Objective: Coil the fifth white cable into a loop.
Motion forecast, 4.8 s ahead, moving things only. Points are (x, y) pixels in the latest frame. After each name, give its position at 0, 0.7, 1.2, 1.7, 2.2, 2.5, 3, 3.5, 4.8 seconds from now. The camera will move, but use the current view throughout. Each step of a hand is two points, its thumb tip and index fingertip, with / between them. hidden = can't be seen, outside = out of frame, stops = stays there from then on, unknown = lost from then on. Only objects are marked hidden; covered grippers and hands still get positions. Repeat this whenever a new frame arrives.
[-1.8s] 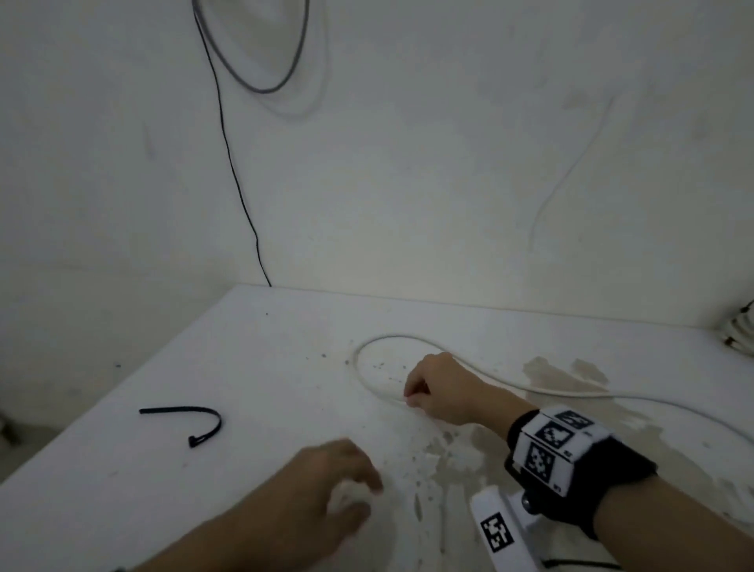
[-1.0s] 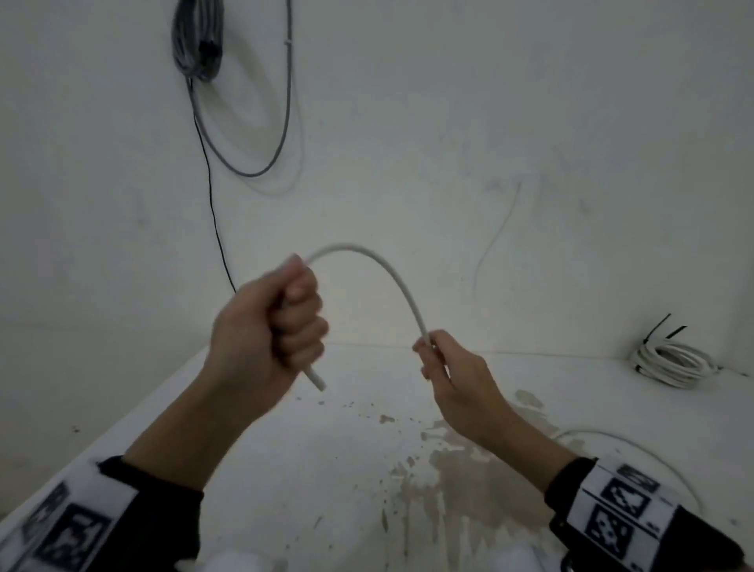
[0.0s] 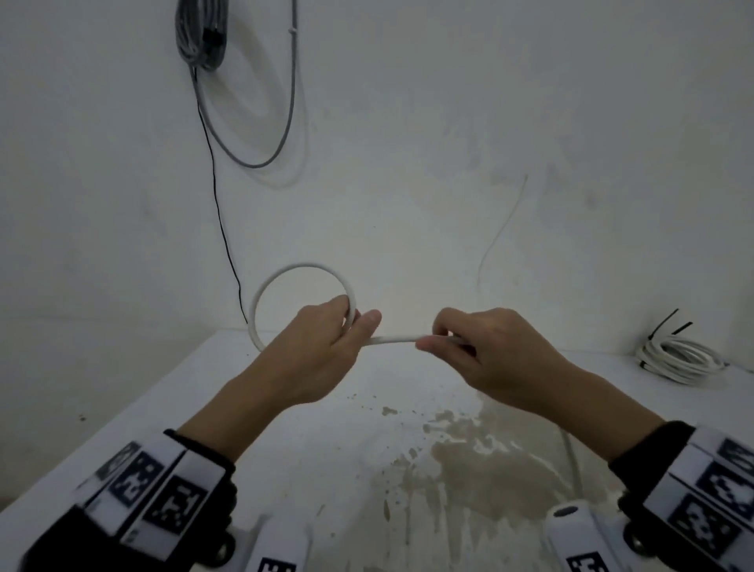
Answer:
white cable: (349, 295) (408, 325) (388, 261) (385, 271) (292, 302) (325, 362) (431, 388) (394, 407) (401, 358)
left hand: (379, 305)/(363, 336) (349, 275)/(339, 304) (342, 275)/(356, 281) (316, 279)/(343, 319) (174, 242)/(213, 264) (313, 272)/(324, 293) (388, 320)/(346, 362) (352, 292)/(340, 320) (394, 300)/(450, 315)
right hand: (419, 344)/(447, 348) (419, 307)/(396, 324) (427, 293)/(413, 317) (426, 300)/(414, 324) (399, 391)/(384, 379) (381, 363)/(379, 361) (394, 324)/(389, 342) (418, 293)/(380, 319) (428, 323)/(400, 343)

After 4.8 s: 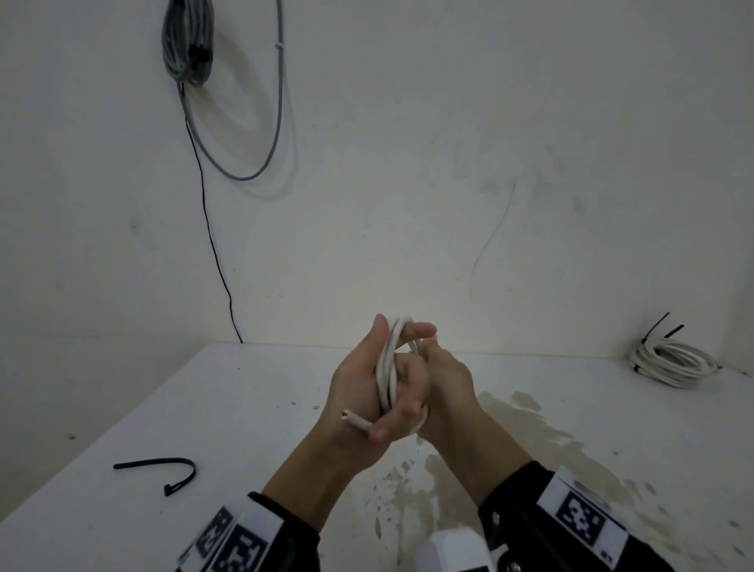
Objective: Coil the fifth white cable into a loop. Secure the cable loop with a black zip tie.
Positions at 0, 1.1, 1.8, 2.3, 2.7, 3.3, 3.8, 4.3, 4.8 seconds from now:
white cable: (388, 372) (389, 474) (386, 508) (408, 447) (377, 473) (219, 506) (130, 490) (176, 478) (360, 454)
black zip tie: (174, 460) (174, 460) (174, 460) (174, 460) (174, 460) (174, 460) (174, 460) (114, 409) (285, 429)
left hand: (377, 314)/(434, 328) (363, 294)/(389, 388) (371, 290)/(351, 297) (404, 352)/(389, 347) (323, 329)/(327, 396) (223, 387)/(244, 385) (87, 422)/(96, 434) (145, 424)/(157, 433) (315, 385)/(326, 397)
right hand: (416, 334)/(388, 356) (391, 340)/(383, 388) (363, 384)/(357, 390) (421, 330)/(405, 355) (391, 345)/(393, 382) (238, 380)/(232, 411) (170, 393)/(164, 419) (227, 419)/(224, 423) (334, 363)/(313, 375)

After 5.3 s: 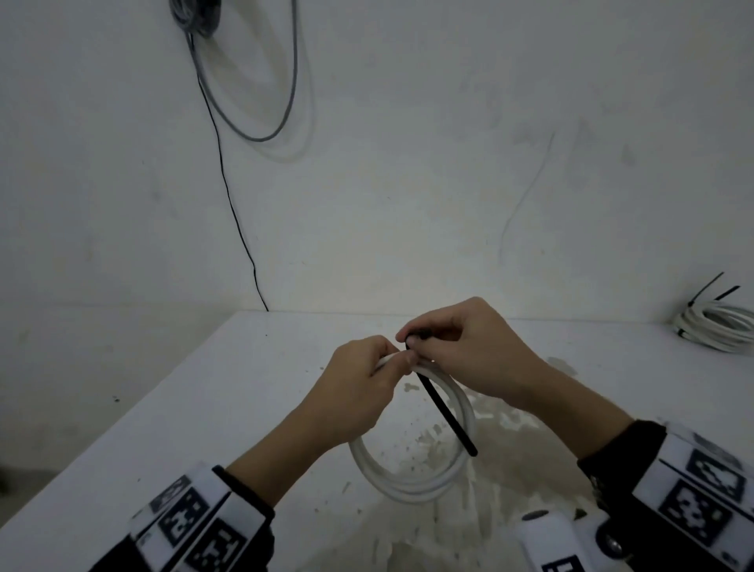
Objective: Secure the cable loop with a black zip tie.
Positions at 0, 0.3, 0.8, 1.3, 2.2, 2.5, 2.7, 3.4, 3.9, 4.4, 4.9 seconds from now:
white cable: (415, 487) (411, 486) (409, 466) (433, 477) (433, 462) (431, 457) (436, 475) (434, 474) (436, 490) (431, 485) (428, 482)
black zip tie: (438, 401) (425, 403) (408, 372) (425, 337) (432, 329) (433, 362) (433, 364) (443, 359) (451, 373) (429, 331) (443, 344)
left hand: (415, 346)/(409, 374) (413, 347)/(409, 377) (397, 335)/(410, 353) (413, 344)/(423, 367) (410, 328)/(420, 356) (402, 332)/(410, 355) (412, 333)/(418, 361) (425, 323)/(426, 351) (436, 339)/(439, 369) (426, 327)/(423, 359) (434, 327)/(435, 361)
right hand: (415, 339)/(396, 342) (408, 339)/(401, 351) (420, 348)/(399, 287) (417, 317)/(410, 321) (430, 295)/(430, 252) (416, 313)/(412, 325) (409, 320)/(411, 334) (420, 312)/(418, 321) (426, 319)/(419, 319) (429, 347)/(408, 296) (430, 316)/(431, 309)

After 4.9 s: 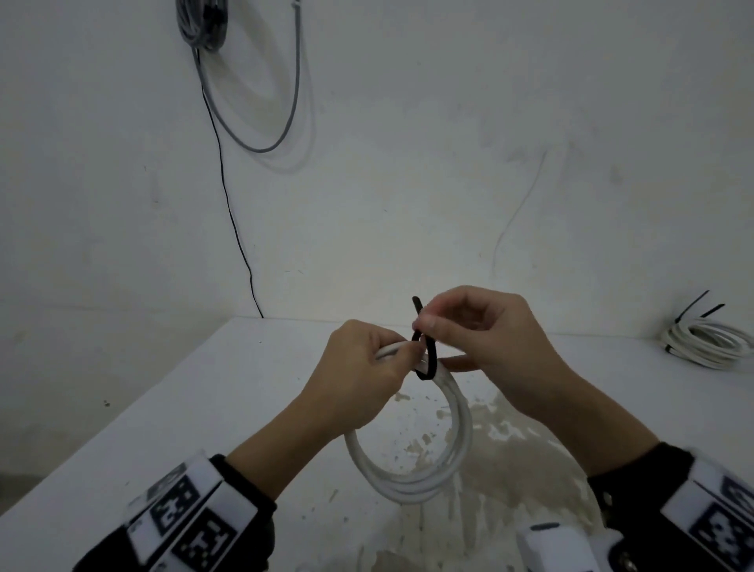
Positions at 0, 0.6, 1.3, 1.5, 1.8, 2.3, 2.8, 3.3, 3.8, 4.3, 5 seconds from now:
white cable: (412, 488) (412, 486) (403, 394) (407, 379) (416, 370) (404, 372) (412, 376) (418, 429) (409, 394) (434, 369) (407, 397)
black zip tie: (430, 354) (433, 337) (427, 341) (426, 355) (423, 321) (410, 313) (416, 327) (411, 332) (442, 341) (366, 336) (353, 392)
left hand: (422, 337)/(422, 370) (414, 341)/(403, 376) (416, 311)/(421, 333) (417, 323)/(415, 340) (419, 319)/(418, 325) (416, 313)/(412, 317) (421, 336)/(423, 327) (400, 303)/(421, 358) (410, 306)/(439, 336) (357, 287)/(364, 312) (355, 285)/(364, 327)
right hand: (417, 326)/(419, 319) (441, 301)/(451, 312) (425, 348)/(420, 380) (431, 359)/(419, 375) (413, 350)/(427, 362) (408, 327)/(415, 369) (409, 354)/(435, 356) (419, 344)/(413, 359) (417, 326)/(411, 343) (393, 362)/(429, 311) (449, 297)/(426, 295)

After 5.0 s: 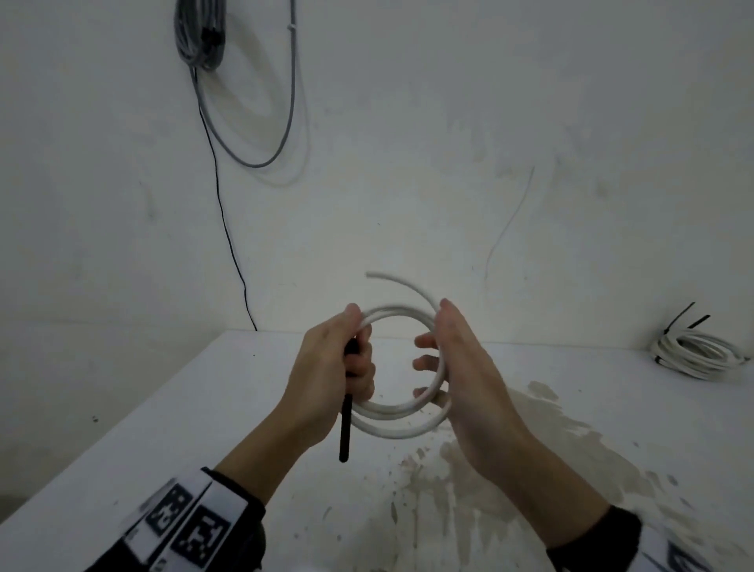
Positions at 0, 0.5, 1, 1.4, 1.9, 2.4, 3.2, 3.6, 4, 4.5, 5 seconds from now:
white cable: (401, 412) (399, 430) (411, 428) (415, 431) (414, 409) (411, 419) (424, 429) (438, 440) (437, 449) (439, 454) (444, 460)
black zip tie: (346, 407) (341, 395) (360, 391) (355, 381) (330, 420) (364, 332) (378, 343) (392, 315) (382, 343) (389, 353) (405, 360)
left hand: (349, 300)/(357, 343) (343, 321)/(349, 339) (366, 305)/(370, 323) (376, 300)/(373, 326) (372, 297)/(369, 319) (361, 308)/(357, 328) (378, 328)/(378, 332) (402, 325)/(406, 321) (378, 328)/(385, 334) (385, 334)/(391, 346) (399, 333)/(408, 347)
right hand: (440, 312)/(419, 310) (435, 312)/(429, 314) (425, 316)/(425, 316) (428, 314)/(437, 327) (450, 298)/(454, 312) (425, 301)/(426, 306) (437, 324)/(461, 337) (444, 328)/(480, 332) (442, 336)/(474, 343) (421, 331)/(402, 330) (413, 333)/(436, 343)

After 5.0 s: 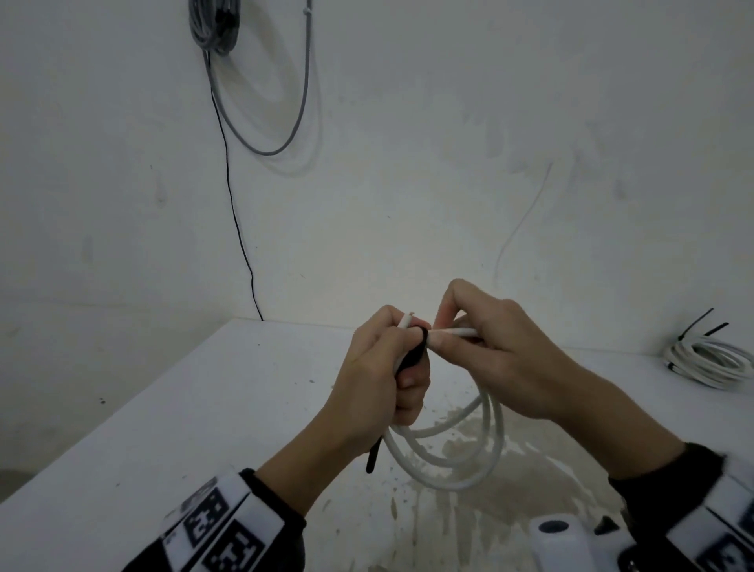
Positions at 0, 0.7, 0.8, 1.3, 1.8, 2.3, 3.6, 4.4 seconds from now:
white cable: (448, 460) (440, 438) (439, 426) (432, 431) (431, 393) (412, 350) (406, 364) (398, 391)
black zip tie: (411, 356) (396, 374) (403, 368) (380, 368) (402, 344) (400, 350) (415, 353) (409, 346)
left hand: (406, 328)/(414, 342) (389, 307)/(411, 327) (392, 304)/(419, 327) (360, 263)/(425, 315) (399, 287)/(422, 353) (409, 313)/(442, 362) (439, 351)/(453, 366) (437, 320)/(409, 360)
right hand: (421, 328)/(444, 340) (453, 309)/(445, 349) (468, 304)/(464, 352) (463, 315)/(468, 371) (443, 319)/(443, 300) (419, 324)/(406, 313) (449, 386)/(451, 378) (433, 337)/(426, 362)

